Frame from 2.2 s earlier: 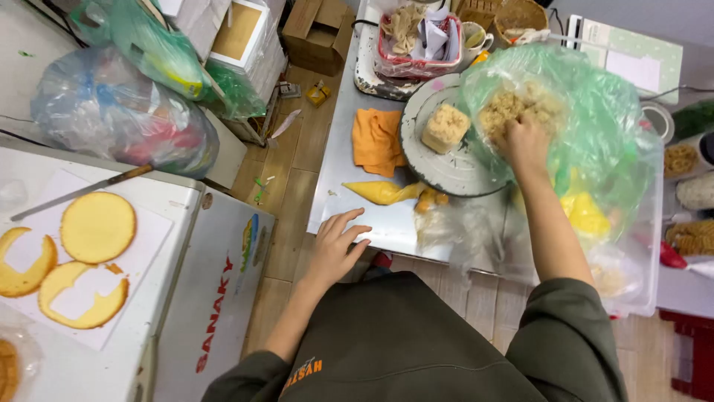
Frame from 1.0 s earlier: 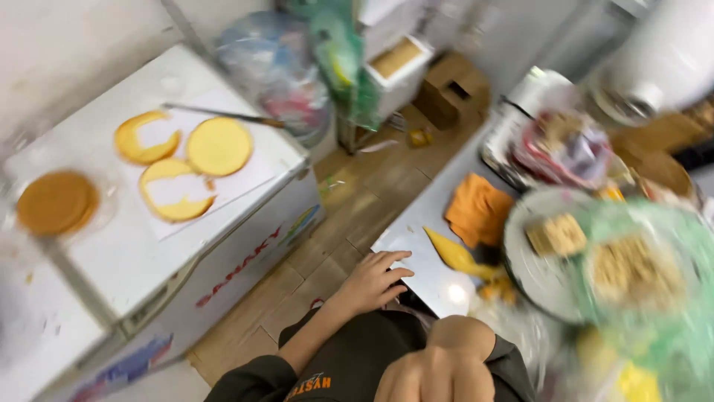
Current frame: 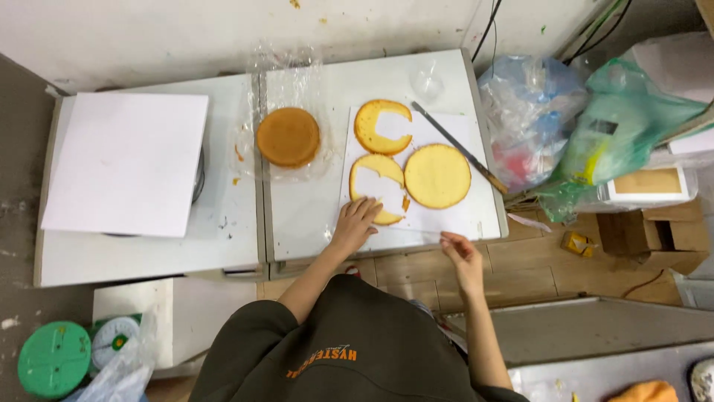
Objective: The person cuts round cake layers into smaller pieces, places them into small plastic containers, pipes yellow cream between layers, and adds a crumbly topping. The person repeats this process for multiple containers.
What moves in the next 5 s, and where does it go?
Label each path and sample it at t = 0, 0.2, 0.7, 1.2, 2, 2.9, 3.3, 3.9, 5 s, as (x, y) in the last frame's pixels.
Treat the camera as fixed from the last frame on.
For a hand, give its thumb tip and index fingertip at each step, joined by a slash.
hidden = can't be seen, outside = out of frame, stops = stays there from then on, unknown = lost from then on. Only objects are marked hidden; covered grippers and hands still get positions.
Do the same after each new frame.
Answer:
long serrated knife with wooden handle: (459, 146) (459, 146) (459, 146) (459, 146) (459, 146) (448, 126) (433, 153) (407, 198) (436, 206)
small clear plastic container: (426, 82) (426, 82) (426, 82) (437, 65) (462, 141) (453, 69) stops
sponge cake layer with a cut-out hole: (377, 189) (371, 176) (371, 160) (357, 144) (371, 145) stops
left hand: (376, 231)/(379, 205) (362, 208)/(365, 188) (378, 147)/(359, 123) (341, 177)/(326, 161) (374, 179)/(375, 156) (363, 193)/(371, 179) stops
right hand: (445, 246)/(444, 236) (438, 222)/(437, 215) (432, 99)/(461, 64) (440, 66)/(466, 40) (485, 140)/(474, 128) (472, 157)/(474, 134) (460, 184)/(453, 171) (433, 207)/(426, 197) (464, 213)/(458, 205)

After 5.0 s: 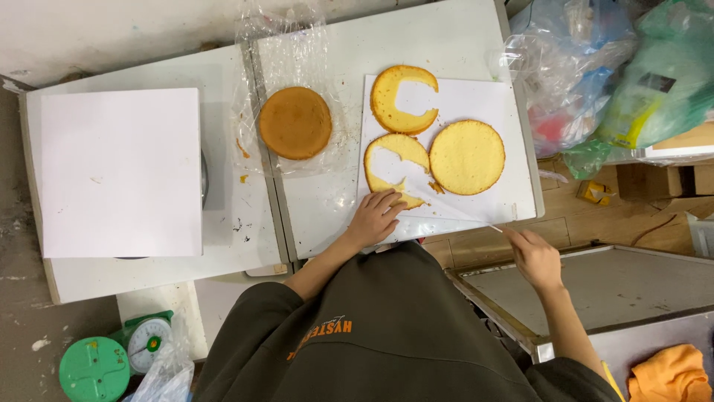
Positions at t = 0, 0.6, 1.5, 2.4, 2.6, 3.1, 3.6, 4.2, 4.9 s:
long serrated knife with wooden handle: (474, 219) (445, 183) (480, 210) (498, 152) (498, 145) (520, 148) (415, 179) (476, 154) (507, 108)
sponge cake layer with a cut-out hole: (397, 171) (395, 178) (398, 176) (390, 184) (386, 202) (397, 199) (403, 199) (403, 178) (408, 173)
thin sliver of sponge cake: hidden hidden hidden (411, 130) (421, 118) stops
left hand: (397, 221)/(405, 203) (406, 203)/(401, 186) (400, 166)/(397, 164) (400, 160)/(404, 155) (395, 188)/(401, 172) (377, 215)/(388, 167) (379, 216)/(387, 178) (408, 201)/(412, 156) (420, 192)/(405, 151)
right hand: (512, 238)/(504, 228) (489, 199)/(476, 190) (519, 241)/(514, 230) (508, 185)/(514, 172) (509, 181)/(514, 168) (515, 177)/(521, 162) (410, 228)/(435, 201) (475, 187)/(495, 167) (540, 114)/(569, 79)

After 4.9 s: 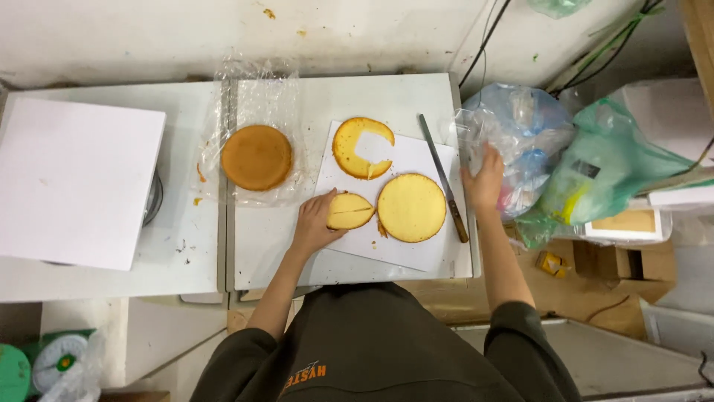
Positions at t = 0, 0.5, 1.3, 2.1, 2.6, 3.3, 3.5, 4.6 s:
small clear plastic container: (470, 132) (473, 104) (321, 182) (310, 199) (349, 187) (331, 195) (332, 194) (341, 195)
sponge cake layer with a cut-out hole: (348, 210) (346, 185) (346, 185) (335, 201) stops
left hand: (347, 230)/(334, 190) (333, 228)/(310, 188) (270, 248)/(257, 217) (313, 219)/(281, 172) (326, 218)/(304, 162) (332, 214)/(303, 161) (329, 216)/(304, 162) (333, 218)/(301, 167)
right hand: (463, 171)/(485, 145) (461, 123)/(485, 91) (327, 203)/(311, 164) (296, 186)/(292, 166) (336, 209)/(339, 161) (334, 215)/(323, 175) (328, 213)/(322, 168) (316, 166)/(324, 145)

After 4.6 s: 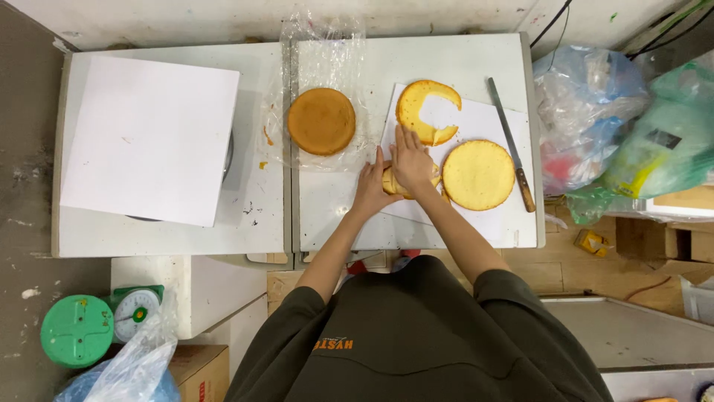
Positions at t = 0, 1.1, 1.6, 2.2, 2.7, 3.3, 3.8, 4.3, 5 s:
small clear plastic container: (411, 176) (426, 214) (438, 218) (429, 240) (411, 261) (405, 259) (404, 266) (417, 263) (505, 303)
sponge cake layer with a cut-out hole: (408, 180) (402, 164) stops
small square piece of sponge cake: hidden (427, 214) (436, 219) (443, 240) (429, 258) (409, 250) (408, 257) (431, 268) (520, 307)
left hand: (404, 199)/(377, 147) (420, 285)/(431, 227) (412, 292)/(419, 243) (430, 309)/(425, 222) (406, 331)/(426, 263) (404, 307)/(416, 271) (390, 319)/(420, 291) (414, 302)/(425, 268) (500, 358)/(530, 332)
right hand: (390, 147)/(398, 126) (455, 219)/(433, 176) (468, 228)/(444, 179) (451, 268)/(448, 201) (465, 295)/(418, 217) (444, 225)/(396, 216) (429, 217)/(385, 231) (446, 292)/(419, 219) (539, 319)/(491, 266)

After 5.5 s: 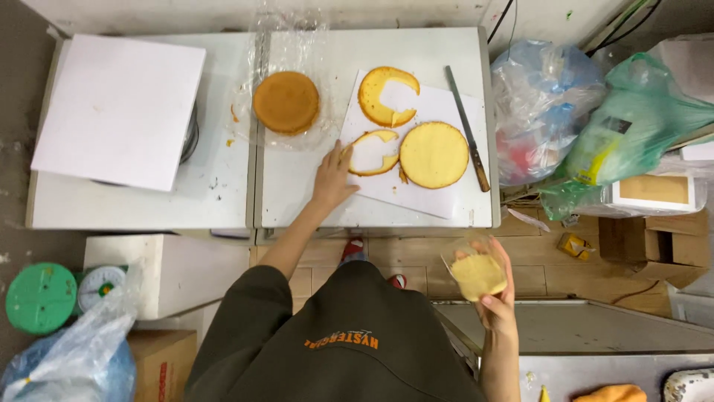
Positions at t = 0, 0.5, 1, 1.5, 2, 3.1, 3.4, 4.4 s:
small clear plastic container: (473, 268) (439, 270) (405, 270) (440, 295) (503, 392) outside outside outside
piping bag of yellow cream: (544, 395) (544, 395) (544, 395) (544, 395) (544, 395) outside outside outside
sponge cake layer with a cut-out hole: (371, 153) (378, 168) (364, 175) (347, 165) stops
small square piece of sponge cake: (479, 276) (442, 278) (407, 279) (438, 297) (496, 390) outside outside outside
left hand: (358, 186)/(351, 148) (364, 156)/(358, 145) (366, 194)/(373, 145) (389, 293)/(442, 257) (486, 395)/(525, 366) outside outside outside
right hand: (481, 294)/(491, 239) (439, 295)/(461, 247) (395, 293)/(428, 254) (418, 306)/(475, 302) outside outside outside outside

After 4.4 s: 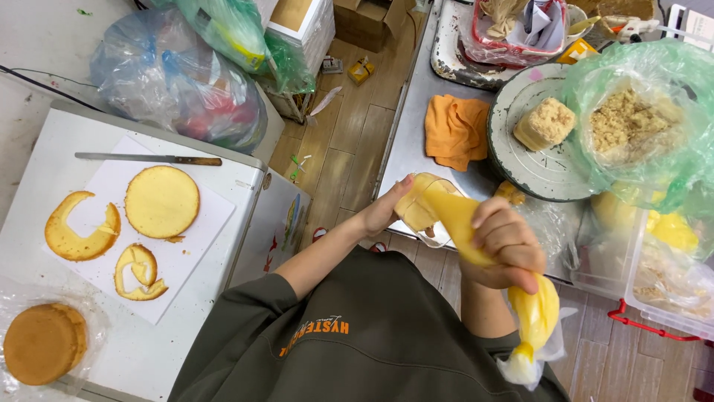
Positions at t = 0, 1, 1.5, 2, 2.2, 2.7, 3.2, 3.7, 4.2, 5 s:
small clear plastic container: (426, 208) (431, 208) (431, 207) (431, 207) (435, 206) (433, 213) (434, 213) (430, 207) (431, 199) (369, 161)
piping bag of yellow cream: (491, 246) (502, 252) (503, 253) (502, 256) (490, 264) (511, 266) (508, 247) (519, 266) (548, 217) (470, 205)
small square piece of sponge cake: (417, 203) (423, 202) (423, 201) (423, 200) (424, 200) (424, 206) (428, 209) (422, 199) (422, 195) (368, 171)
left hand: (408, 175)/(445, 187) (412, 177)/(452, 186) (411, 179)/(449, 184) (413, 183)/(447, 184) (410, 184)/(445, 182) (408, 181)/(450, 188) (414, 184)/(451, 189) (407, 186)/(448, 177) (399, 174)/(441, 172) (340, 155)/(383, 157)
right hand: (537, 295)/(500, 258) (534, 318)/(506, 275) (538, 314)/(509, 274) (531, 307)/(504, 271) (522, 307)/(492, 278) (564, 303)/(519, 274) (539, 292)/(508, 258) (558, 312)/(516, 278) (617, 213)/(570, 219) (492, 203)/(471, 193)

